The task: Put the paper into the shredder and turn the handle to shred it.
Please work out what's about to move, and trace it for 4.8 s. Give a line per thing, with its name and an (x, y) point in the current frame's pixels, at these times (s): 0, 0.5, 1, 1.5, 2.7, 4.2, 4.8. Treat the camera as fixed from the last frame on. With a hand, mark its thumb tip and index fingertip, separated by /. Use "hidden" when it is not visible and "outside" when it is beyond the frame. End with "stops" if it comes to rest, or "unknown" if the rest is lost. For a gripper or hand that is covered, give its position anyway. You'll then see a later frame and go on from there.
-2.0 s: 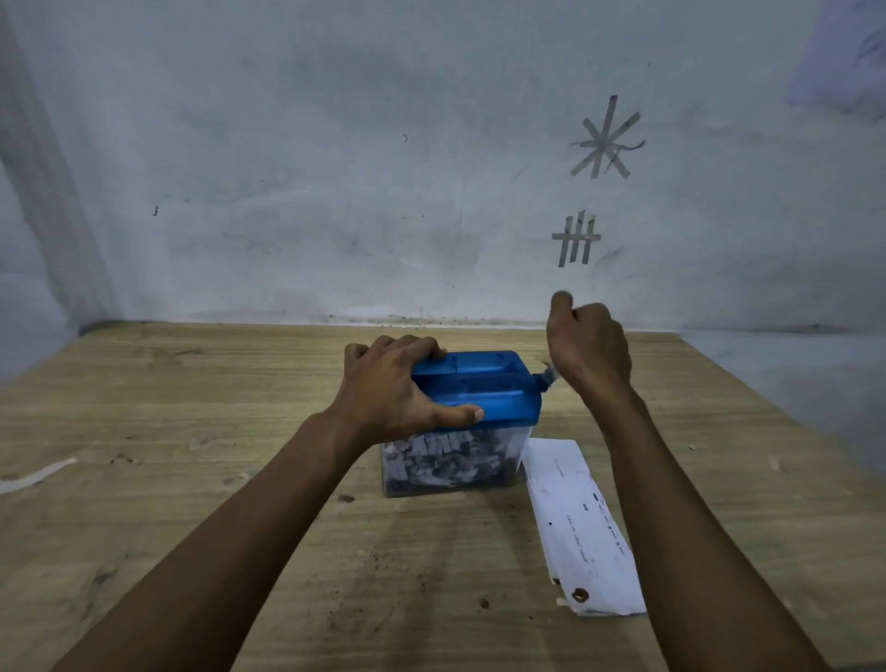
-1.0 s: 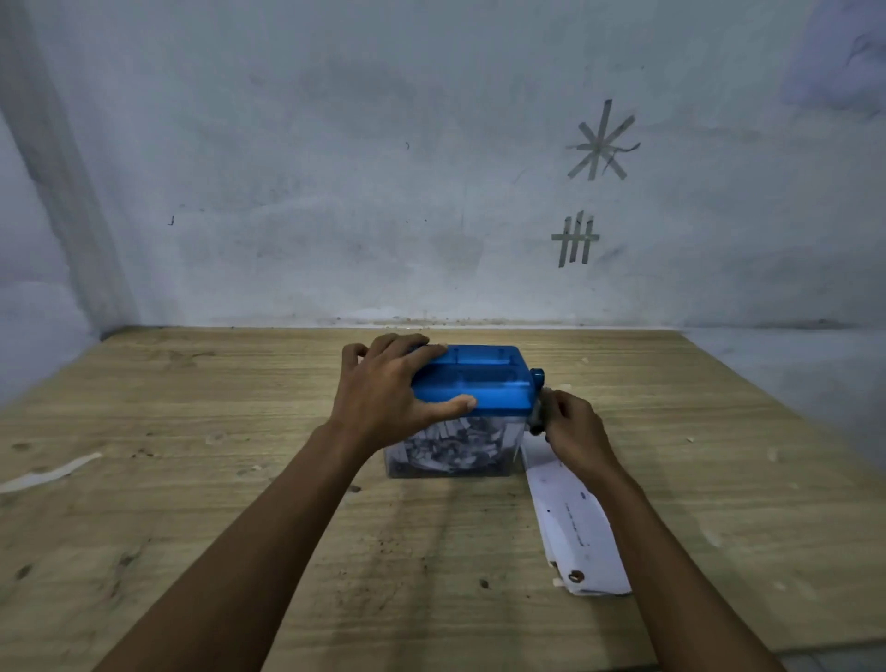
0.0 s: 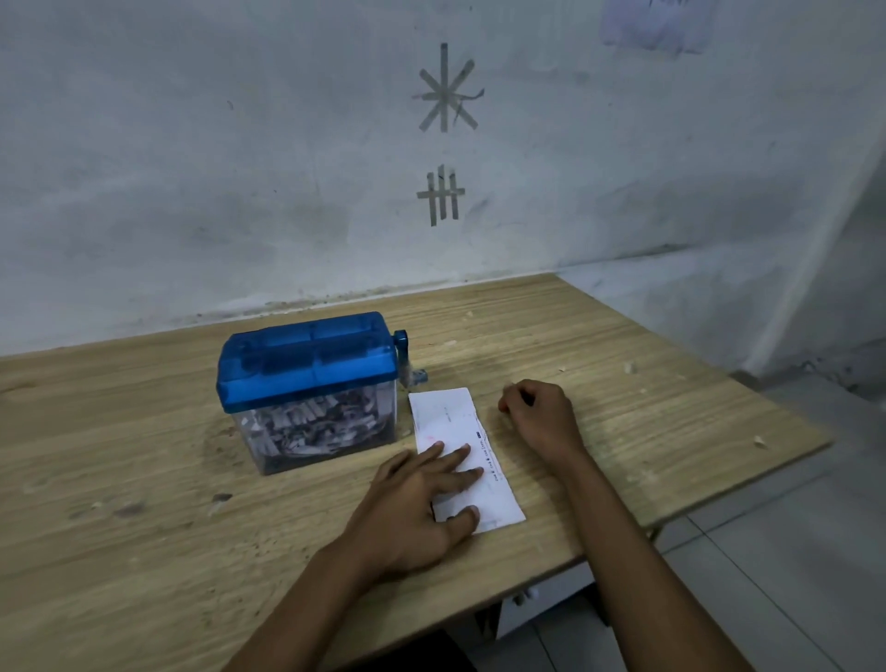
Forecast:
white paper slip with handwriting and a brown spot: (462, 452) (464, 455) (462, 447) (457, 436) (436, 373) (430, 378) (425, 346)
left hand: (478, 503)/(486, 461) (471, 514)/(482, 510) (475, 489)/(471, 474) (455, 449)/(448, 445) (410, 341)/(406, 351) (401, 339)/(398, 353) (383, 299)/(378, 302)
right hand: (509, 387)/(501, 412) (509, 386)/(502, 411) (510, 389)/(502, 414) (510, 390)/(502, 415) (465, 443)/(462, 397) (446, 432)/(446, 412) (450, 433)/(452, 448)

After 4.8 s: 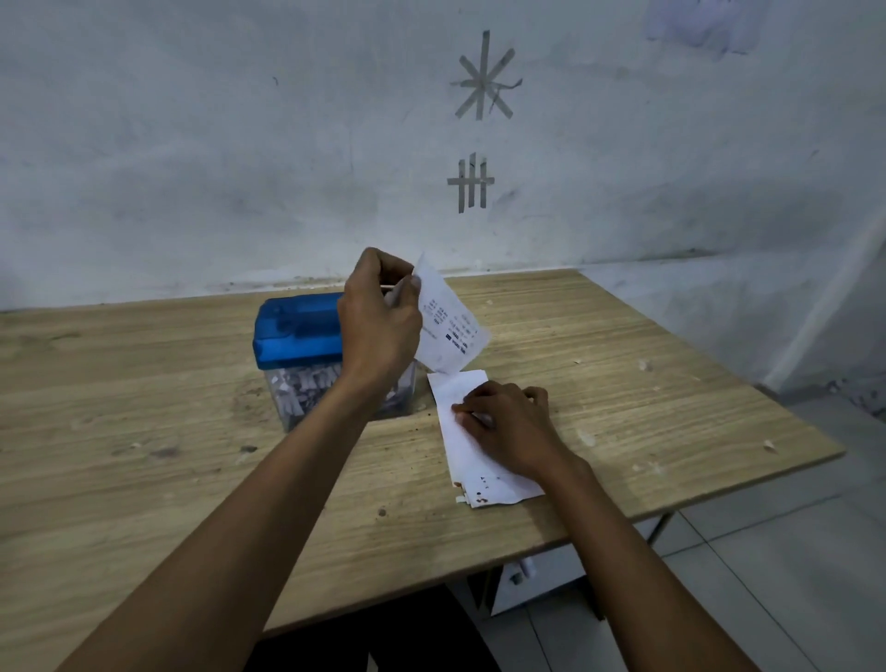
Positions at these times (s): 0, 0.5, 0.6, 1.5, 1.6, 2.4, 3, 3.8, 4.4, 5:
blue hand-crank paper shredder: (321, 360) (321, 360) (321, 360) (306, 326) (307, 325) (307, 328) (304, 321) (310, 335) (297, 323) (320, 332)
white paper slip with handwriting and a brown spot: (446, 321) (411, 280) (399, 265) (349, 263) (334, 266) (331, 275) (334, 278) (328, 274) (335, 250) (326, 263)
left hand: (410, 273)/(405, 274) (378, 260)/(377, 236) (373, 255)/(353, 226) (332, 287)/(323, 264) (329, 287)/(316, 262) (327, 296)/(313, 266) (350, 296)/(318, 273) (369, 306)/(314, 274) (370, 318)/(326, 279) (370, 303)/(313, 275)
right hand: (461, 408)/(462, 424) (459, 350)/(453, 365) (455, 338)/(447, 350) (396, 305)/(399, 329) (396, 305)/(401, 331) (394, 307)/(419, 306) (426, 298)/(423, 304) (426, 338)/(417, 349) (453, 234)/(435, 288) (415, 314)/(410, 326)

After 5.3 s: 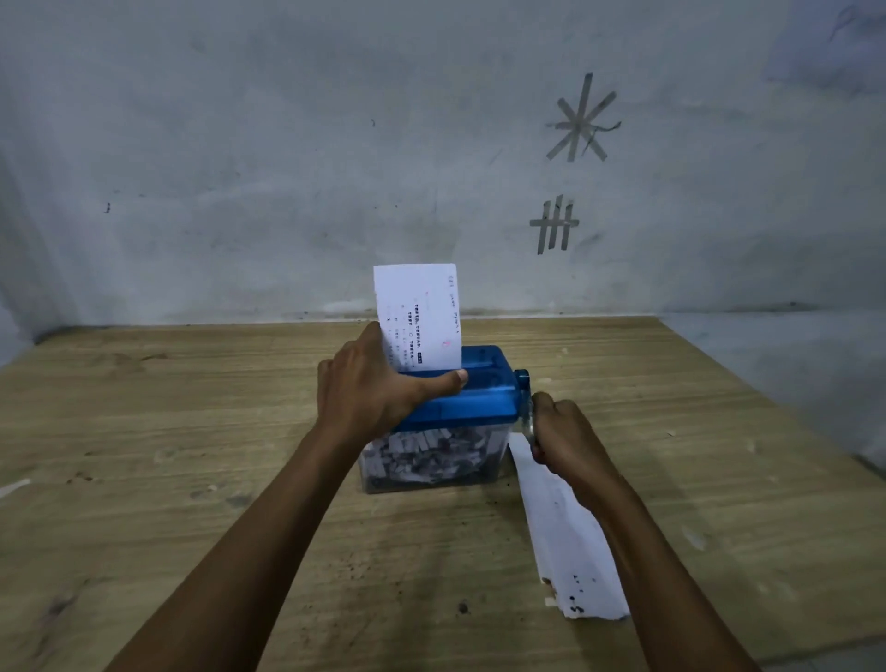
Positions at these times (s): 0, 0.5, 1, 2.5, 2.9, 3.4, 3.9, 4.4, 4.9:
white paper slip with handwriting and a brown spot: (419, 317) (431, 323) (423, 334) (424, 351) (423, 356) (428, 364) hidden hidden hidden
left hand: (469, 370)/(404, 332) (471, 379)/(423, 336) (466, 381)/(415, 324) (464, 383)/(416, 352) (464, 379)/(425, 350) (461, 388)/(427, 355) (463, 377)/(421, 349) (459, 378)/(419, 350) (464, 387)/(425, 355)
right hand: (541, 399)/(535, 434) (549, 281)/(542, 322) (503, 334)/(502, 346) (489, 355)/(484, 366) (536, 394)/(521, 427) (535, 276)/(527, 312) (500, 377)/(491, 386) (539, 399)/(524, 432) (571, 329)/(546, 373)

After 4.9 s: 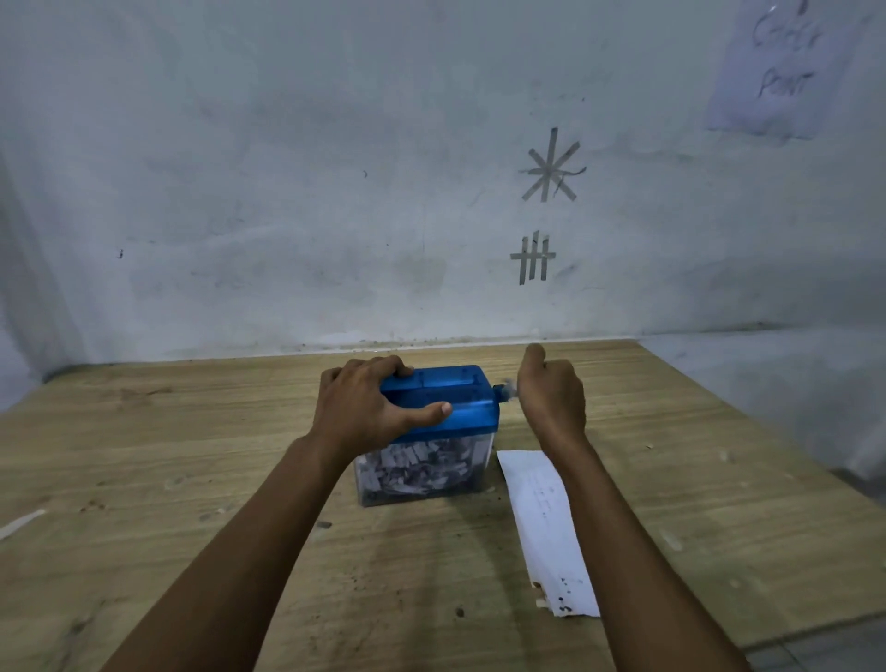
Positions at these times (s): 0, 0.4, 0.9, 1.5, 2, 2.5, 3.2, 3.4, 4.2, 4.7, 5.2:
blue hand-crank paper shredder: (426, 435) (430, 432) (425, 430) (426, 437) (425, 444) (429, 448) (431, 455) (431, 455) (431, 455) (431, 455) (428, 444)
white paper slip with handwriting: (547, 528) (547, 528) (547, 528) (549, 506) (558, 495) (569, 468) (564, 480) (554, 485) (530, 380) (514, 342) (419, 309)
left hand: (448, 404)/(413, 378) (447, 404)/(413, 378) (441, 403)/(406, 377) (445, 407)/(410, 381) (447, 410)/(411, 385) (446, 414)/(415, 383) (488, 413)/(474, 387) (489, 411)/(475, 385) (506, 379)/(501, 375) (478, 354)/(479, 355) (394, 325)/(394, 323)
right hand: (542, 349)/(522, 390) (507, 324)/(493, 345) (503, 405)/(509, 430) (518, 506)/(577, 469) (567, 479)/(579, 482) (592, 449)/(603, 469) (572, 460)/(549, 464) (566, 457)/(548, 457) (557, 360)/(542, 360) (545, 384)/(537, 387) (489, 404)/(481, 414)

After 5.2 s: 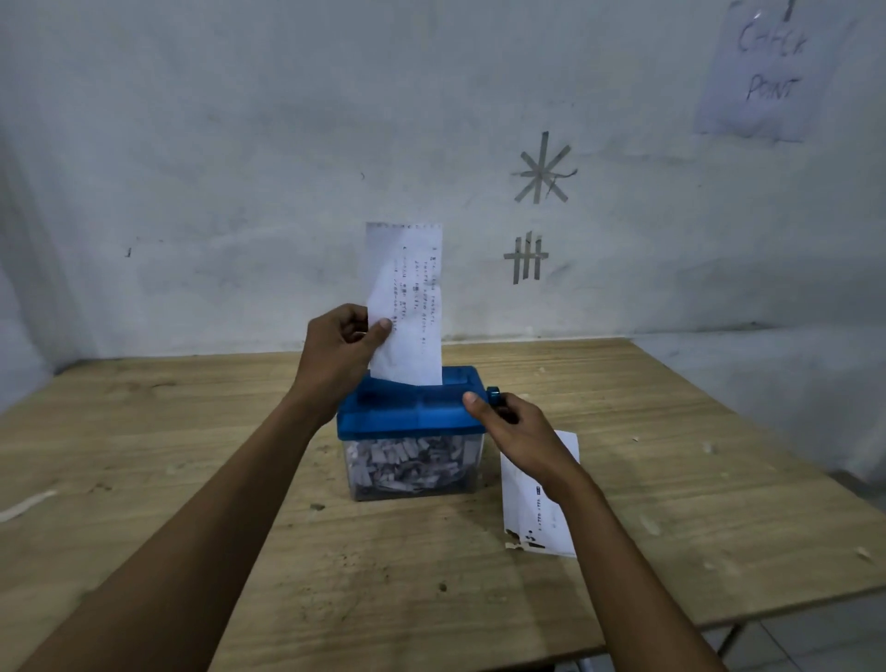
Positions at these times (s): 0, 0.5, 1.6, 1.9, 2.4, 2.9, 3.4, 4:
white paper slip with handwriting: (406, 303) (403, 311) (399, 312) (397, 315) (395, 318) (394, 321) (397, 320) (398, 334)
left hand: (384, 320)/(384, 318) (384, 327)/(381, 324) (398, 359)/(388, 320) (398, 364)/(388, 325) (399, 363)/(387, 333) (417, 371)/(392, 338) (436, 392)/(386, 340) (448, 401)/(374, 352)
right hand: (471, 393)/(467, 405) (467, 398)/(465, 406) (470, 396)/(465, 401) (468, 397)/(476, 426) (463, 397)/(488, 395) (487, 411)/(491, 390) (494, 361)/(495, 381) (487, 409)/(492, 427)

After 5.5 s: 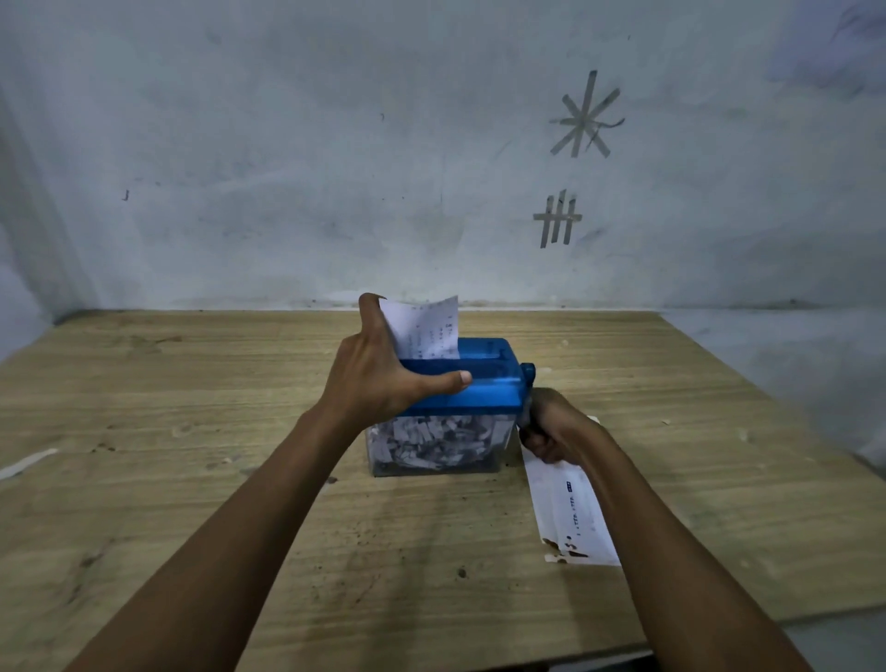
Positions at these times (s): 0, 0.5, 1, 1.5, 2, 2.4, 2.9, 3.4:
white paper slip with handwriting: (424, 328) (429, 336) (427, 342) (433, 350) hidden hidden hidden hidden
left hand: (472, 375)/(394, 311) (467, 383)/(411, 320) (468, 376)/(429, 333) (467, 375)/(434, 343) stops
right hand: (529, 415)/(532, 417) (552, 288)/(545, 315) (510, 362)/(507, 373) (572, 320)/(566, 370) (520, 323)/(518, 341) (541, 404)/(539, 426) (559, 294)/(544, 321) (527, 396)/(517, 403)

